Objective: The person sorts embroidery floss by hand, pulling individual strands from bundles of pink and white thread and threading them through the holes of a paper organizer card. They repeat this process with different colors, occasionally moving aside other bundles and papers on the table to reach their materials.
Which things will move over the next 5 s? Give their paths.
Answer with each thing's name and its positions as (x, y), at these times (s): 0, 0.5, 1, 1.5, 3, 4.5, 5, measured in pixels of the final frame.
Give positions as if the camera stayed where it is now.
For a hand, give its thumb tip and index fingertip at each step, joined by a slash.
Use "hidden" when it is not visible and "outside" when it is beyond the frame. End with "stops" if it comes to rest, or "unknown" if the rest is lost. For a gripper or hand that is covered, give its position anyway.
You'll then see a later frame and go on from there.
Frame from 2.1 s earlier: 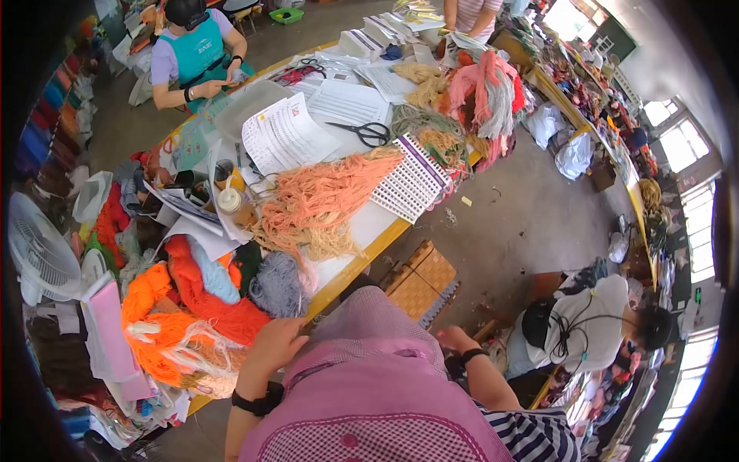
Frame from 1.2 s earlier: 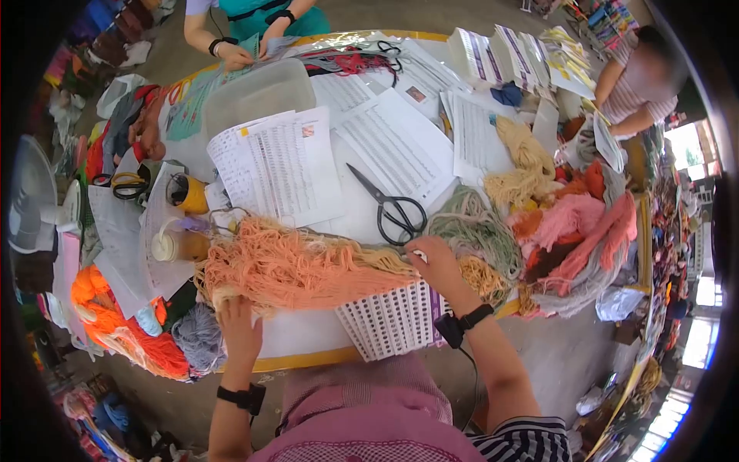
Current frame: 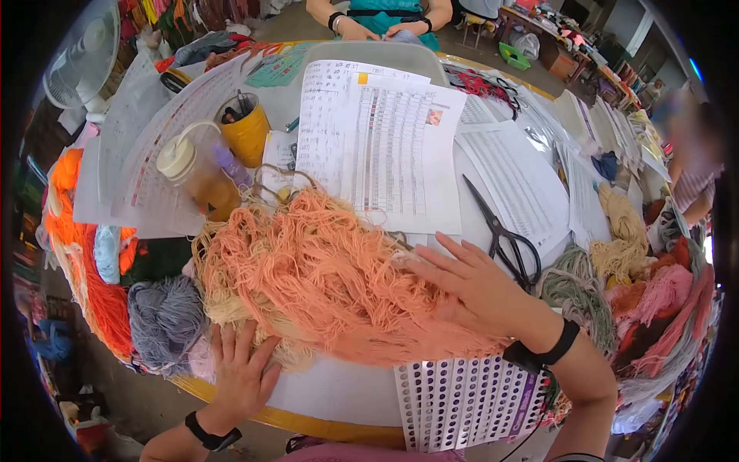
coral pink floss skein: (676, 329) (676, 329) (676, 329) (701, 283) (482, 432) (404, 380) (382, 337)
right hand: (435, 315)/(417, 262) (450, 407)/(446, 362) (455, 395)/(454, 360) (698, 306)/(701, 302) outside (451, 445)/(441, 444) (472, 433)/(447, 457)

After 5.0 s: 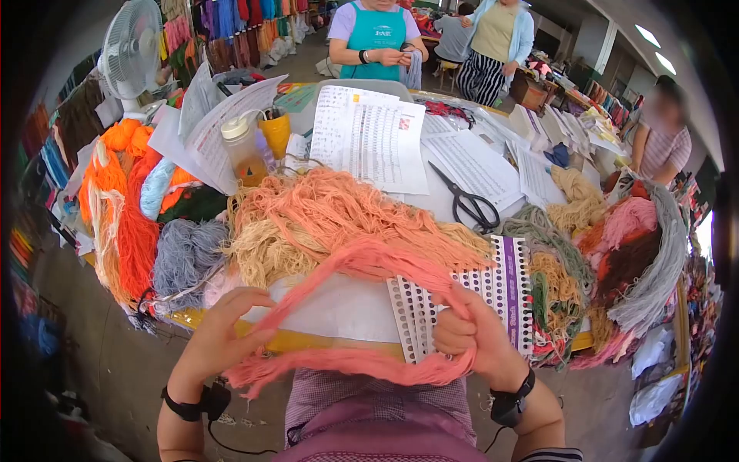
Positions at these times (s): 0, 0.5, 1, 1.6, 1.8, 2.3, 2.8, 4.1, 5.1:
coral pink floss skein: (375, 260) (353, 315) (172, 335) (163, 404) (314, 418) (404, 406) (388, 386) (386, 359) (228, 323)
left hand: (268, 317)/(265, 322) (364, 314)/(351, 256) (45, 208)/(62, 181) (143, 340)/(177, 314) (373, 408)/(378, 353) (424, 323)/(447, 304) (389, 308)/(410, 301) (390, 319)/(412, 293) (112, 295)/(114, 307)
right hand: (458, 285)/(441, 307) (371, 352)/(368, 338) (368, 368)/(382, 350) (333, 395)/(324, 385) (359, 385)/(340, 378) (448, 330)/(435, 331) (433, 325)/(420, 331) (406, 319)/(396, 317) (620, 237)/(616, 241)

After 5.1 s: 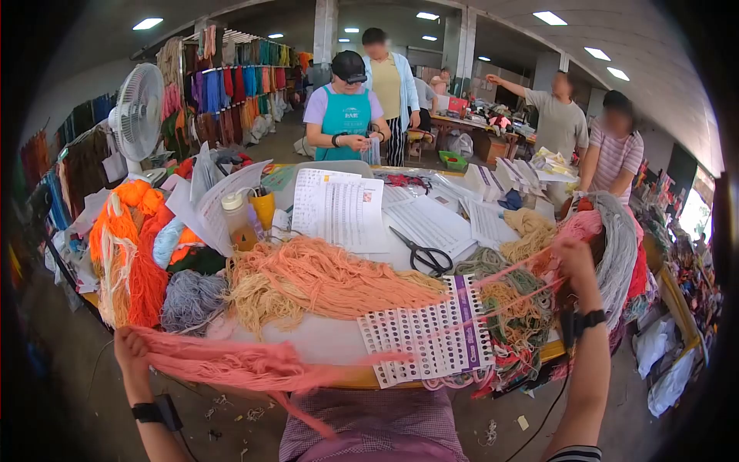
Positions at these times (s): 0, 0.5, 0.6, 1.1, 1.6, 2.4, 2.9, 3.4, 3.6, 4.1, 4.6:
coral pink floss skein: (225, 362) (186, 353) (233, 351) (330, 361) (328, 352) (316, 354) (201, 326) (321, 337) (311, 338) (311, 341) (316, 342)
pink floss strand: (514, 283) (521, 324) (524, 313) (452, 324) (455, 328) (456, 327) (240, 277) hidden hidden hidden hidden
left hand: (121, 324)/(123, 334) (199, 304)/(208, 304) (261, 308)/(272, 309) (358, 320)/(364, 321) (361, 318)/(363, 322) (364, 335)/(366, 333) (193, 245)/(197, 251) (309, 280)/(350, 290) (324, 300)/(341, 303) (328, 310)/(340, 306) (330, 308)/(342, 305)
right hand: (555, 245)/(553, 251) (542, 238)/(540, 242) (484, 265)/(482, 264) (370, 312)/(372, 313) (364, 325)/(369, 320) (356, 321)/(374, 311) (359, 335)/(369, 328) (334, 316)/(327, 321) (348, 326)/(343, 325) (355, 322)/(348, 323) (343, 322)/(337, 322)

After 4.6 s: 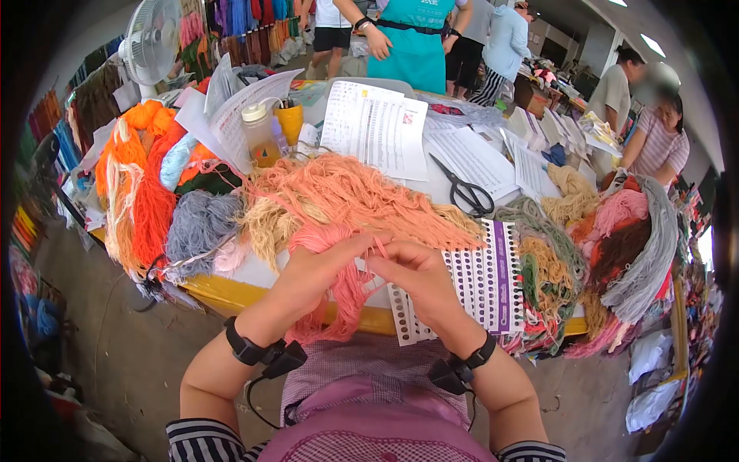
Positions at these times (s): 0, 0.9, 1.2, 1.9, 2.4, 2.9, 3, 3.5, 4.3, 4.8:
coral pink floss skein: (341, 283) (305, 283) (292, 290) (285, 288) (359, 309) (363, 304) (362, 303) (359, 299) (211, 260) (340, 292)
fanned stack of perforated organizer cards: (462, 283) (462, 283) (462, 283) (462, 283) (468, 274) (479, 281) (480, 282) (481, 275) (465, 284) (465, 284)
pink floss strand: hidden (403, 289) (500, 215) (539, 278) (501, 275) (511, 279) (510, 279) (508, 277) (298, 217) hidden
left hand: (363, 241)/(377, 238) (248, 205)/(255, 213) (145, 241)/(143, 247) (328, 238)/(333, 230) (394, 246)/(397, 249) (400, 253)/(402, 255) (394, 255)/(395, 257) (410, 276)/(417, 272) (207, 172)/(212, 171) (355, 239)/(369, 242)
right hand: (378, 261)/(370, 259) (454, 243)/(438, 249) (575, 204)/(571, 206) (481, 233)/(475, 229) (401, 264)/(404, 256) (407, 262)/(413, 256) (408, 261)/(411, 252) (400, 254)/(412, 247) (404, 263)/(405, 250) (402, 257)/(387, 263)

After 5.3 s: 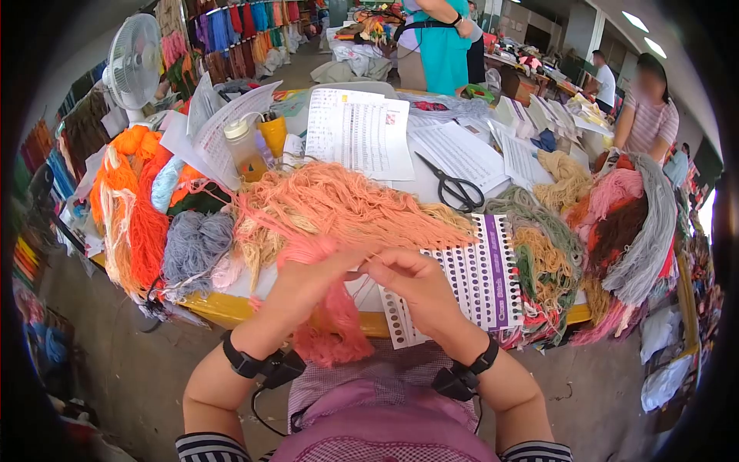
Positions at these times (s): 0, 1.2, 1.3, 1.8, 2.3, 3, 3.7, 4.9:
coral pink floss skein: (329, 303) (286, 313) (270, 322) (209, 328) (354, 298) (357, 292) (351, 293) (242, 287)
fanned stack of perforated organizer cards: (456, 280) (456, 280) (456, 280) (456, 280) (444, 283) (445, 279) (491, 289) (462, 284)
pink floss strand: hidden (399, 294) (443, 268) (581, 268) (503, 272) (502, 270) (500, 283) hidden
left hand: (343, 248)/(368, 247) (232, 228)/(229, 236) (176, 238)/(173, 245) (113, 229)/(121, 228) (394, 259)/(399, 265) (393, 254)/(394, 258) (395, 262)/(401, 252) (222, 185)/(246, 180)
right hand: (376, 266)/(365, 265) (431, 283)/(429, 286) (502, 240)/(501, 245) (671, 174)/(668, 180) (410, 252)/(413, 252) (409, 261)/(416, 252) (409, 250)/(410, 248) (404, 100)/(395, 86)

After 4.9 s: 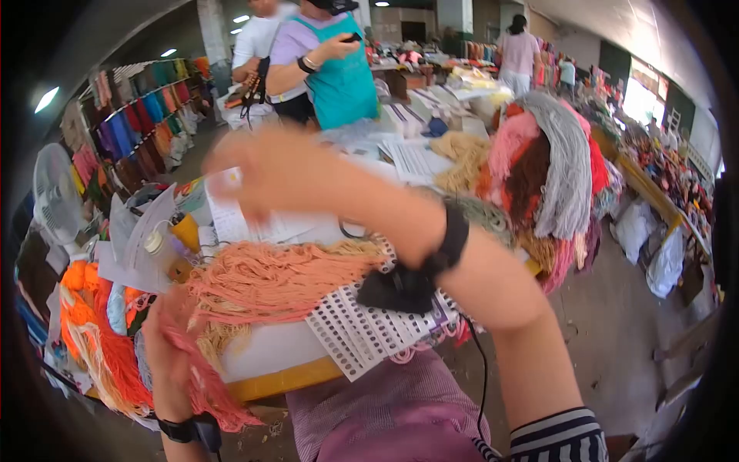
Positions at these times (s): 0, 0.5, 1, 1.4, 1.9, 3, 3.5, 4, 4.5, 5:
coral pink floss skein: (202, 375) (268, 360) (263, 358) (266, 356) (270, 356) (248, 386) (189, 396) (247, 352) (249, 347) (267, 325)
fanned stack of perforated organizer cards: (369, 321) (369, 321) (369, 321) (369, 321) (369, 321) (369, 321) (369, 321) (375, 308) (373, 307) (369, 305)
pink floss strand: hidden hidden hidden hidden hidden (358, 303) (464, 235) (418, 271) (407, 275) (395, 279)
left hand: (153, 300)/(170, 288) (260, 312)/(287, 305) (270, 314)/(281, 305) (264, 307)/(282, 304) (247, 300)/(286, 299) (155, 338)/(153, 347) (94, 338)/(96, 324) (318, 297)/(325, 302) (326, 289)/(332, 292) (268, 284)/(282, 283)
right hand: (220, 199)/(221, 183) (300, 324)/(300, 331) (301, 324)/(298, 327) (293, 326)/(289, 323) (292, 329)/(284, 322) (399, 260)/(401, 263) (535, 115)/(529, 124) (339, 290)/(342, 292) (338, 299)/(337, 289) (336, 307)/(341, 288)

